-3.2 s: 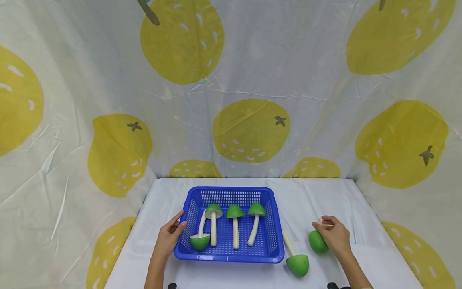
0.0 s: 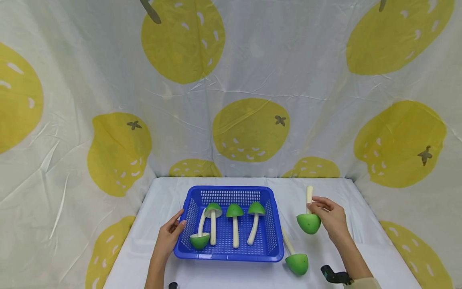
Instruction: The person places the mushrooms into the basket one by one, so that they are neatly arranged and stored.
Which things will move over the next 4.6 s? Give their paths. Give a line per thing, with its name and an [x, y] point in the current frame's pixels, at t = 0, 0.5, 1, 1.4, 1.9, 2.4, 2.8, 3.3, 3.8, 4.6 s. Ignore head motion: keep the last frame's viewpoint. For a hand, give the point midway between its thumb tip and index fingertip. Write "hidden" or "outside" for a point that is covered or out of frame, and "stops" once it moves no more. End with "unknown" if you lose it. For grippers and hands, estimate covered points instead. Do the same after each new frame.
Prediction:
green-capped toy mushroom: [309, 217] [298, 212] [289, 211] [277, 212] [264, 212] [250, 215] [243, 217] [239, 218] [230, 223] [225, 229]
right hand: [316, 201] [305, 197] [295, 196] [283, 197] [270, 197] [256, 200] [248, 202] [244, 205] [235, 209] [229, 216]

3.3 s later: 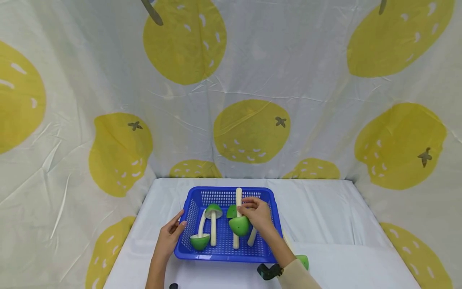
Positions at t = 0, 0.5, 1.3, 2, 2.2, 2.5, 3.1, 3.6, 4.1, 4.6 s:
green-capped toy mushroom: [240, 219] [231, 224] [226, 230] stops
right hand: [244, 206] [236, 210] [230, 217] [230, 222] [230, 223] [230, 224] [232, 223] [237, 223] [248, 217] [257, 215]

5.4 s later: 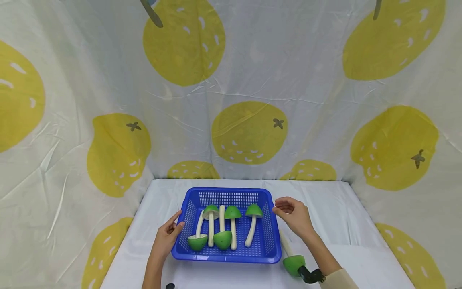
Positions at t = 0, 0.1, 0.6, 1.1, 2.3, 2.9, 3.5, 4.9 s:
green-capped toy mushroom: [291, 258] [291, 258] [291, 258] [291, 258] [291, 258] [291, 258] [293, 258] [301, 249]
right hand: [279, 207] [282, 206] [293, 209] [300, 216] [295, 232] [292, 238] [290, 245] [301, 231]

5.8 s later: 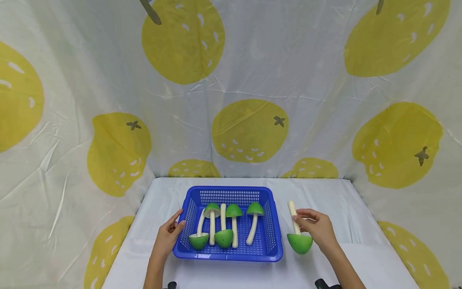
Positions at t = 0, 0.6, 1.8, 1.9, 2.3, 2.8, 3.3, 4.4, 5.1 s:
green-capped toy mushroom: [299, 236] [290, 227] [268, 224] [266, 224] [258, 225] [248, 230] [247, 231] [245, 233] [243, 233]
right hand: [300, 215] [294, 206] [272, 204] [269, 204] [261, 206] [250, 210] [250, 213] [249, 217] [251, 217]

